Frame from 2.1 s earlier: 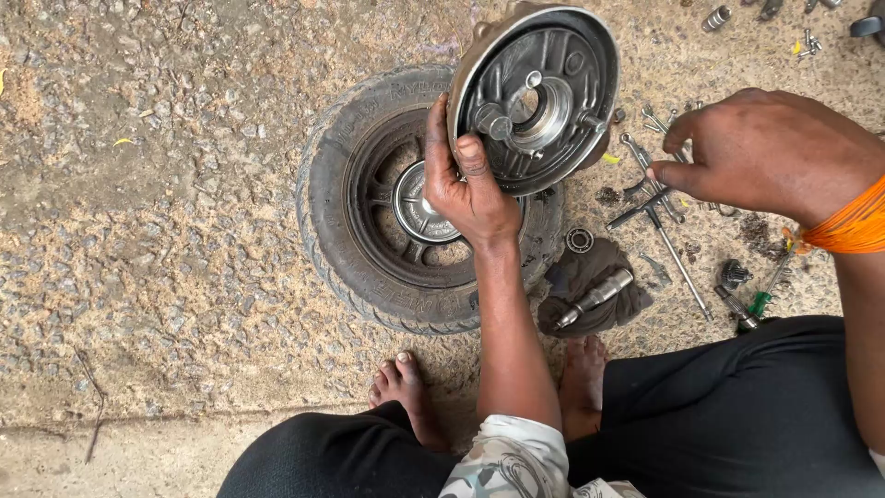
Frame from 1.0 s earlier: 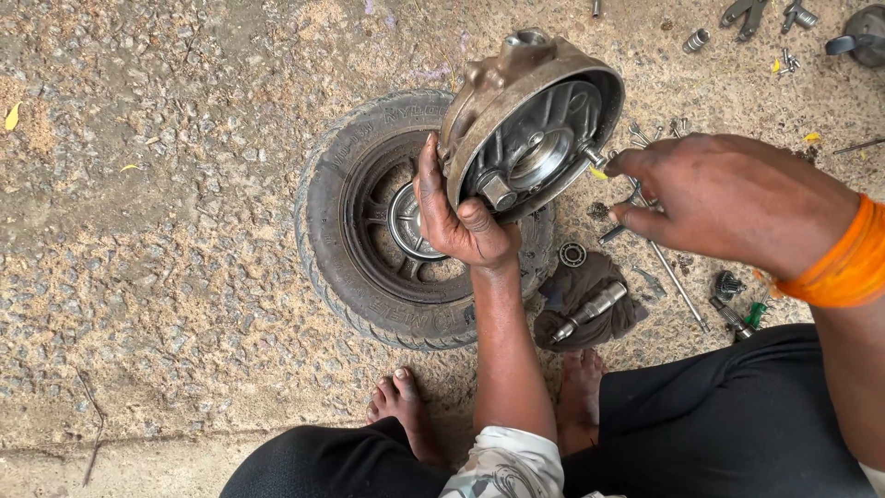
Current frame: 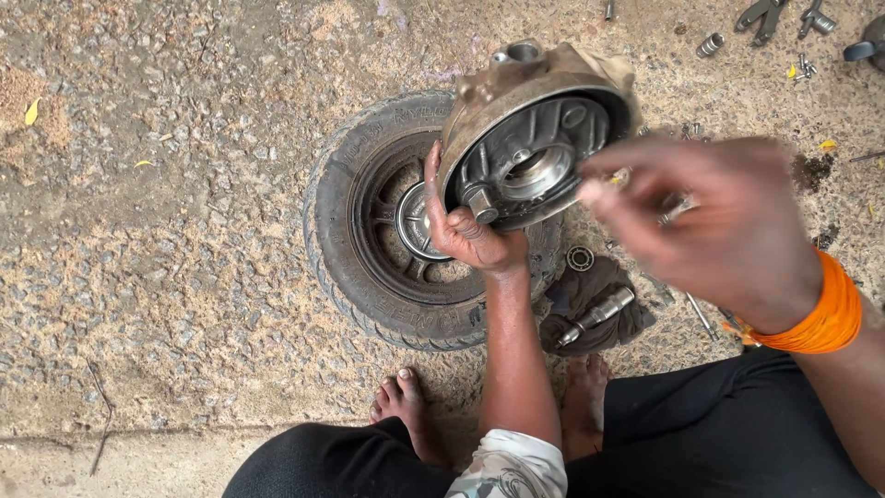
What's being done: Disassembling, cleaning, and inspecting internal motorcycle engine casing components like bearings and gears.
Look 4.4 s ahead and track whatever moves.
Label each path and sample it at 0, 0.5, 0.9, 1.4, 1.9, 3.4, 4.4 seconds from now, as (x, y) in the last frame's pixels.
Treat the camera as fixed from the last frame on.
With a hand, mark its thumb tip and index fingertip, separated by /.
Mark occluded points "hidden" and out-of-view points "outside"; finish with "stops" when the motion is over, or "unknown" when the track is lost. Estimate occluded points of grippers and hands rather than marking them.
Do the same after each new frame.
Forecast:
metal gearbox casing: (536, 134) (539, 147) (538, 160) (540, 185) (576, 124) (680, 123) (596, 119)
left hand: (453, 217)/(433, 145) (438, 231)/(446, 151) (430, 235)/(442, 154) (433, 241)/(435, 158) (464, 184)/(488, 148) (639, 266)/(539, 138) (452, 151)/(492, 143)
right hand: (594, 225)/(572, 185) (584, 184)/(602, 77) (597, 180)/(604, 115) (598, 229)/(619, 183) (655, 190)/(727, 120) (700, 90)/(640, 79) (725, 50)/(737, 3)

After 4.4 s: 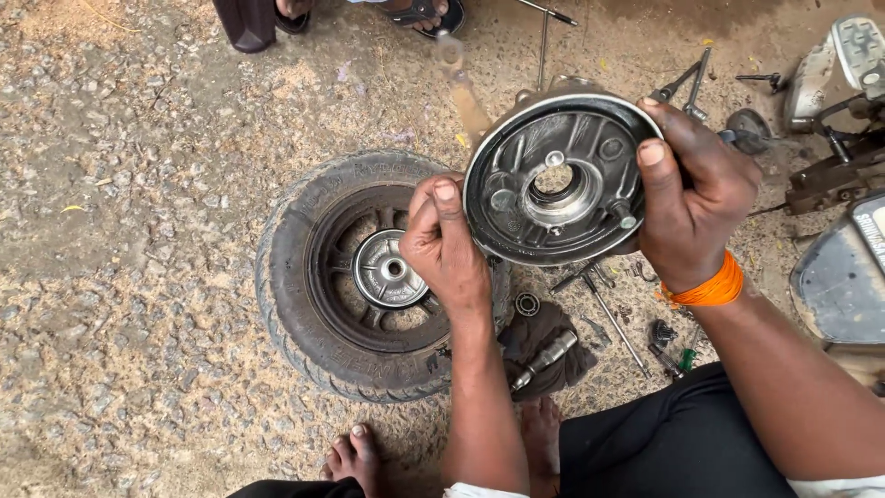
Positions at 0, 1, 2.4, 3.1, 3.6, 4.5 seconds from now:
metal gearbox casing: (560, 177) (558, 172) (556, 160) (532, 210) stops
left hand: (448, 185)/(474, 186) (435, 185)/(458, 224) (494, 212)/(478, 187) (501, 218)/(464, 162) (517, 218)/(454, 167) (518, 219)/(464, 157)
right hand: (648, 142)/(653, 116) (617, 182)/(646, 142) (611, 166)/(640, 122) (576, 180)/(582, 163) (566, 182)/(574, 167) (560, 190)/(572, 172)

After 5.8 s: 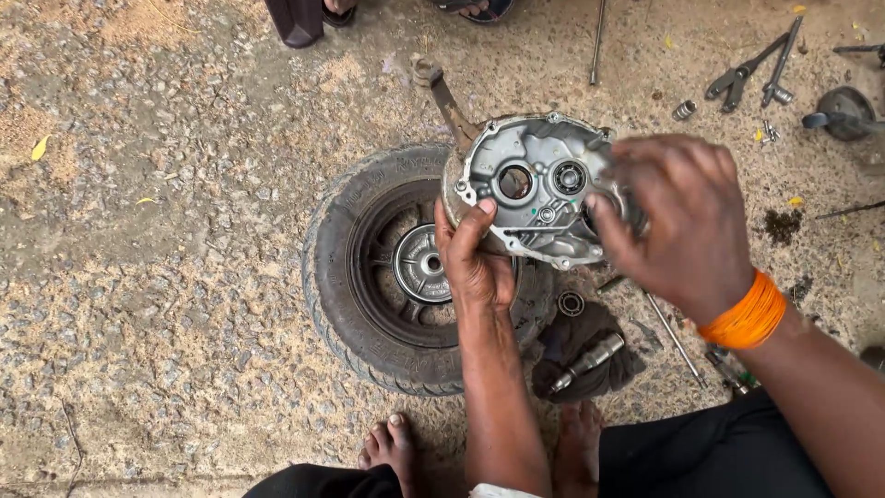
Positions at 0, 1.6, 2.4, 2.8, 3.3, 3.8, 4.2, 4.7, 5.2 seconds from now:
metal gearbox casing: (539, 191) (555, 226) (492, 237) (484, 227) (467, 224) (461, 237) (486, 226) (496, 228) (502, 234)
T-handle socket wrench: (664, 321) (664, 321) (664, 321) (664, 321) (664, 321) (672, 222) (709, 190) (518, 229) (518, 221)
left hand: (484, 207)/(466, 174) (524, 242)/(505, 194) (451, 228)/(458, 219) (443, 219)/(450, 202) (438, 218)/(435, 187) (407, 236)/(412, 211) (442, 239)/(427, 209) (456, 239)/(446, 218) (461, 247)/(454, 224)
right hand: (591, 208)/(611, 182) (594, 233)/(599, 179) (679, 265)/(680, 258) (630, 327)/(637, 324) (605, 306)/(611, 300) (621, 271)/(631, 264) (662, 163)/(665, 154) (601, 201)/(617, 193) (573, 199)/(589, 196)

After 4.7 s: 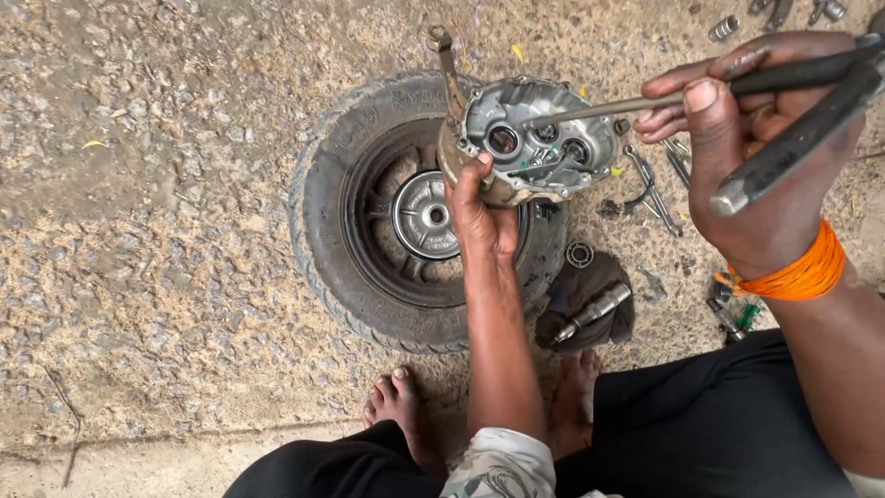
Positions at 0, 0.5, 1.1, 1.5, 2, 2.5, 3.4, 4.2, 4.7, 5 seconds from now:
T-handle socket wrench: (719, 90) (690, 89) (678, 101) (665, 109) (651, 107) (634, 111) (626, 105) (599, 90) (599, 101) (590, 122)
left hand: (482, 158)/(469, 133) (487, 168)/(477, 140) (487, 166)/(480, 142) (484, 164)/(481, 144) (485, 164)/(478, 144) (489, 164)/(481, 145) (497, 167)/(475, 137) stops
right hand: (706, 88)/(737, 71) (657, 89)/(683, 82) (633, 95)/(654, 90) (618, 107)/(644, 91) (604, 109)/(632, 95) (599, 109)/(628, 97) (597, 104)/(606, 105) (565, 99)/(571, 92) (571, 98)/(577, 91) (565, 111)/(563, 103)

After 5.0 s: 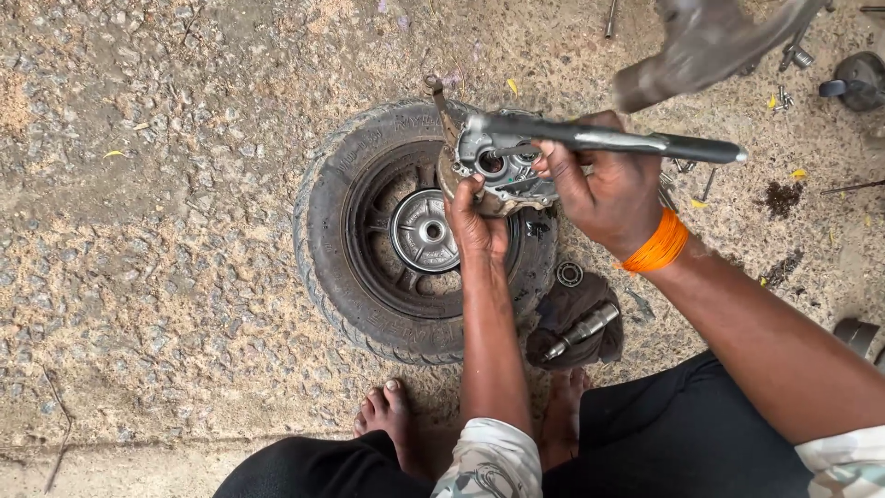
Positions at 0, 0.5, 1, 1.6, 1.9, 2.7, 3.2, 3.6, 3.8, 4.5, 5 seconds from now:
metal gearbox casing: (506, 169) (502, 167) (503, 174) (510, 172) (508, 172) (502, 168) (506, 173) (504, 170) (502, 169) (485, 176) (478, 181)
T-handle socket wrench: (574, 144) (577, 134) (575, 137) (580, 123) (581, 129) (604, 107) (627, 125) (616, 121) (616, 118) (559, 99) (555, 106)
left hand: (478, 181)/(466, 160) (476, 183)/(464, 161) (477, 184)/(463, 164) (477, 187)/(456, 168) (477, 185)/(458, 168) (470, 186)/(452, 169) (470, 190)/(455, 177) (466, 190)/(454, 176) (464, 188)/(452, 175) (455, 195)/(449, 188) (458, 190)/(454, 180)
right hand: (552, 137)/(551, 130) (558, 132)/(563, 122) (550, 133)/(554, 128) (559, 122)/(563, 122) (561, 126)/(567, 122) (623, 60)/(610, 80) (672, 80)/(622, 105) (671, 89)/(616, 106) (680, 91)/(615, 107) (581, 40)/(575, 71) (570, 35)/(557, 91)

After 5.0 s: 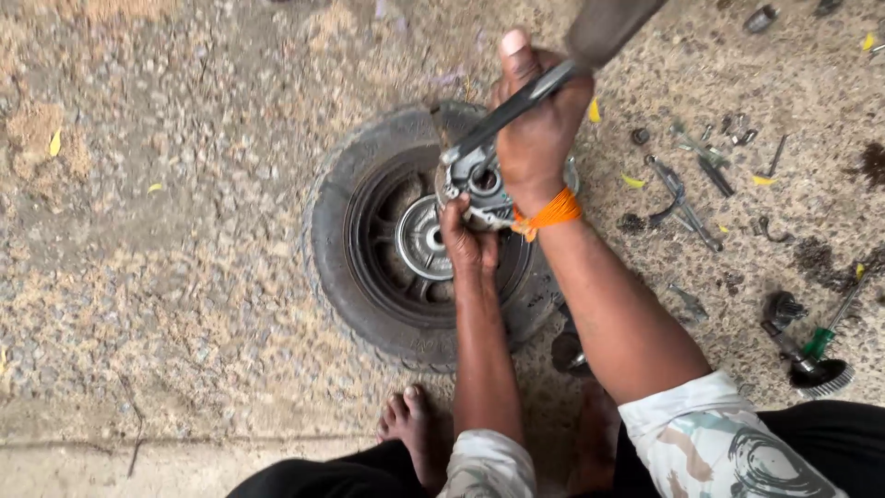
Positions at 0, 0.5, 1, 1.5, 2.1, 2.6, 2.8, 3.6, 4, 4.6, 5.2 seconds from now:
metal gearbox casing: (487, 185) (479, 184) (504, 180) (502, 181) (500, 187) (486, 179) (482, 180) (496, 169) stops
T-handle socket wrench: (514, 122) (521, 154) (592, 140) (588, 139) (586, 126) (544, 109) (543, 110) (586, 130) (575, 143) (553, 140) (565, 140)
left hand: (464, 197)/(463, 185) (469, 199)/(455, 183) (462, 201)/(452, 181) (457, 201)/(452, 189) (457, 205)/(452, 185) (457, 196)/(459, 180) (454, 196)/(456, 182) (456, 185)/(447, 172) (459, 187)/(451, 174) (461, 192)/(455, 172) (462, 186)/(458, 174)
right hand: (518, 44)/(521, 103) (517, 102)/(518, 147) (626, 85)/(597, 117) (635, 108)/(592, 104) (640, 66)/(608, 109) (553, 34)/(550, 97) (551, 40)/(548, 104) (618, 76)/(592, 117) (605, 92)/(580, 122) (572, 79)/(562, 126) (543, 100)/(567, 141)

